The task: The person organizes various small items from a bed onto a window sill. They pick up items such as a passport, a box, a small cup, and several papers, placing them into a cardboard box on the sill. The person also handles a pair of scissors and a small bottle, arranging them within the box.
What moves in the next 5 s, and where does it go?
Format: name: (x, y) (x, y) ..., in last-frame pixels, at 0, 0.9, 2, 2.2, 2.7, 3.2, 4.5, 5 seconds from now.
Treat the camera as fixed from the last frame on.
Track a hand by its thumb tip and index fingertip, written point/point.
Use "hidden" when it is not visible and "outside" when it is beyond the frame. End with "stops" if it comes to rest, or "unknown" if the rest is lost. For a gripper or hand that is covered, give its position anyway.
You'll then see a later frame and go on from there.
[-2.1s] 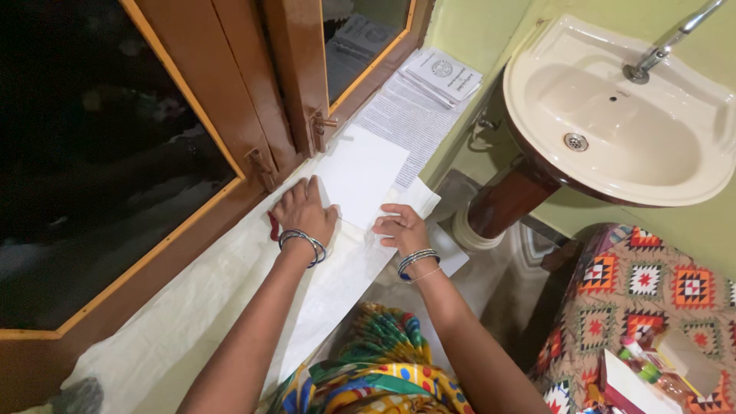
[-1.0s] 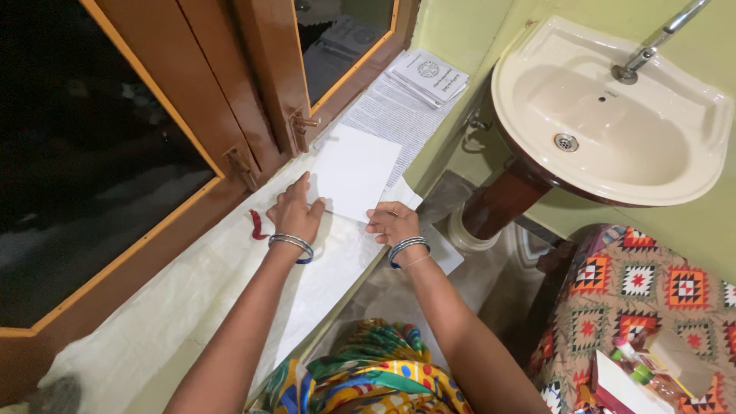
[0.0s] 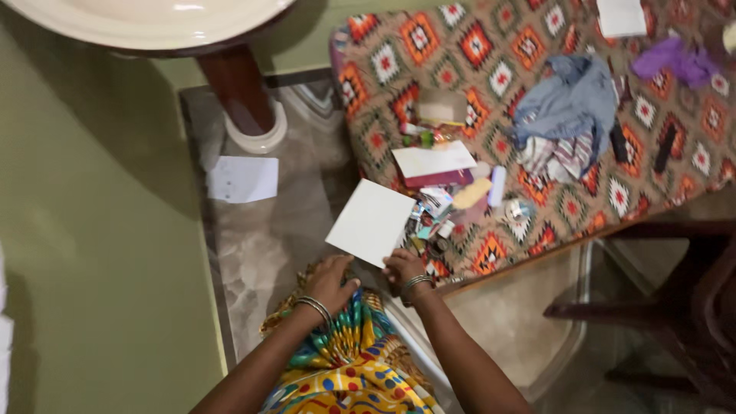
square white card: (371, 222) (453, 178) (435, 176) (414, 166) (143, 145) outside outside outside
left hand: (355, 282)/(349, 256) (400, 251)/(396, 239) (351, 252)/(350, 248) (342, 256)/(341, 249) (158, 288)/(112, 259) outside outside outside
right hand: (387, 259)/(390, 256) (442, 209)/(446, 209) (434, 197)/(435, 197) (419, 193)/(423, 194) (235, 199)/(231, 189) outside outside outside

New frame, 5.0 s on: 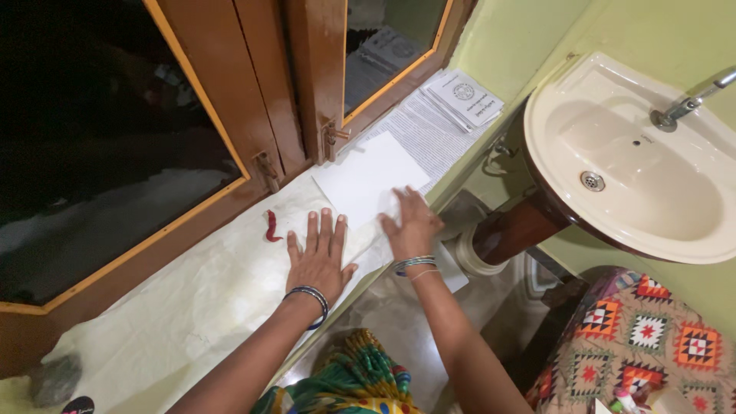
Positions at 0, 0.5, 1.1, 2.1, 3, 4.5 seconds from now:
left hand: (355, 265)/(340, 217) (360, 265)/(353, 219) (362, 267)/(368, 221) (222, 342)/(181, 306) (290, 379)/(239, 322) outside
right hand: (383, 219)/(396, 193) (379, 228)/(376, 205) (457, 307)/(459, 291) (372, 220)/(364, 207) (424, 261)/(411, 240) outside

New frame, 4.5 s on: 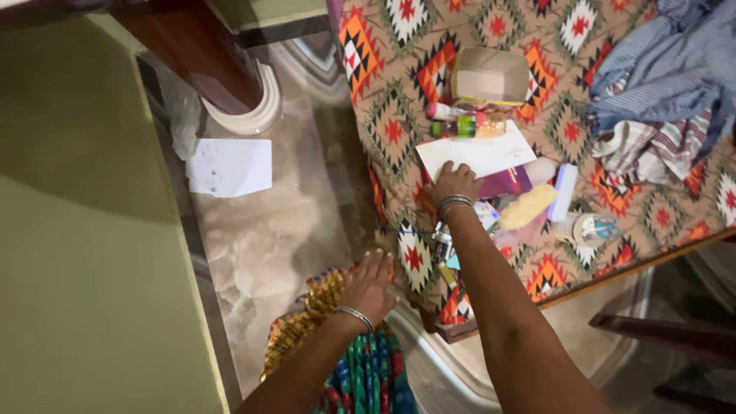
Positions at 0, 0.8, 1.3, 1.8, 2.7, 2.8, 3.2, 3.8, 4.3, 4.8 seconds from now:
white envelope with logo: (476, 152) (476, 152) (473, 148) (496, 168) hidden hidden hidden hidden hidden hidden
left hand: (394, 300)/(387, 254) (399, 283)/(387, 241) (410, 265)/(399, 228) (397, 257)/(377, 211) outside outside outside unknown
right hand: (426, 186)/(452, 166) (456, 179)/(476, 158) (520, 149)/(538, 140) (535, 199)/(540, 194) outside outside outside outside outside outside

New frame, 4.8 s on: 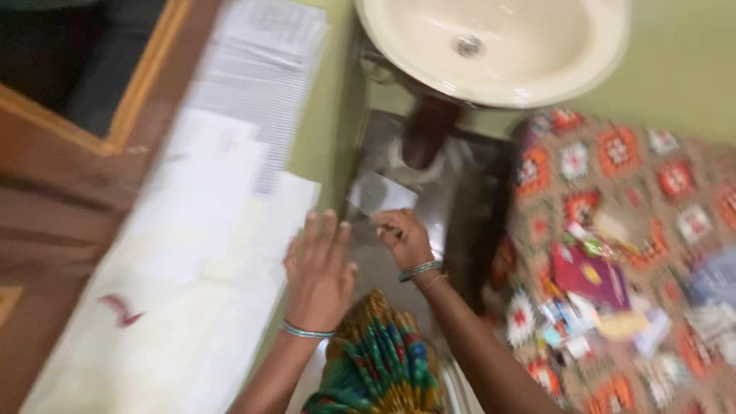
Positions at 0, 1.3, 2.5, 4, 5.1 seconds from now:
open cardboard box: (621, 227) (621, 227) (558, 321) (181, 214) hidden
left hand: (349, 271)/(342, 226) (556, 337)/(565, 312) (515, 348)/(524, 304) (205, 302)/(146, 261) (428, 334)/(437, 295)
right hand: (382, 232)/(378, 218) (598, 304)/(605, 297) (540, 357)/(545, 354) (231, 235)/(211, 188) (457, 335)/(462, 314)

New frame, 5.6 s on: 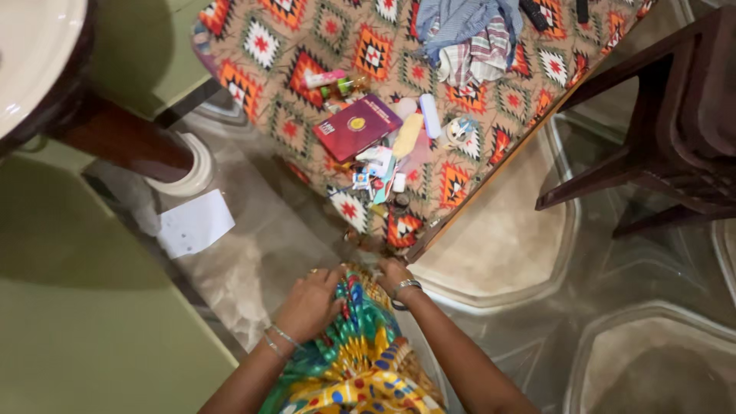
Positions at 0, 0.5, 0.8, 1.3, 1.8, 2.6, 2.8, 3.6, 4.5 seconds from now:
beige oblong scrub pad: (407, 135) (407, 135) (402, 139) (408, 156) (316, 221) outside outside outside hidden
left hand: (341, 305)/(341, 270) (382, 218)/(380, 193) (382, 202)/(376, 176) (375, 207)/(366, 189) (310, 245)/(306, 232) outside outside outside (310, 350)/(305, 312)
right hand: (376, 280)/(375, 268) (412, 201)/(413, 200) (403, 151)/(416, 143) (400, 163)/(412, 156) (322, 227)/(319, 219) (53, 398)/(31, 381) outside/(22, 402) (97, 368)/(90, 357) (314, 294)/(305, 288)

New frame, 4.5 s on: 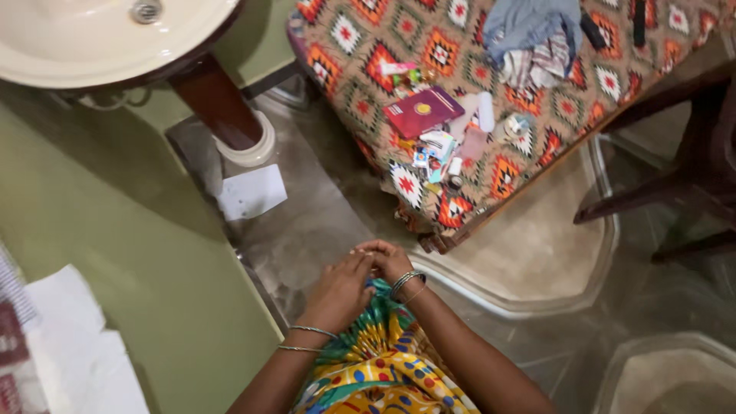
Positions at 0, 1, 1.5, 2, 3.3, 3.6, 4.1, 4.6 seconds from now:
small dark metal chain: hidden (443, 200) (439, 200) (405, 218) (329, 229) (240, 284) (111, 394) outside
left hand: (371, 293)/(370, 259) (424, 237)/(418, 222) (422, 236)/(419, 232) (400, 215)/(406, 217) (327, 232)/(334, 229) (212, 289)/(236, 289) (63, 411)/(81, 382) outside
right hand: (368, 255)/(360, 250) (440, 201)/(449, 195) (438, 195)/(445, 194) (415, 207)/(414, 203) (340, 228)/(324, 218) (257, 270)/(245, 273) (53, 413)/outside outside

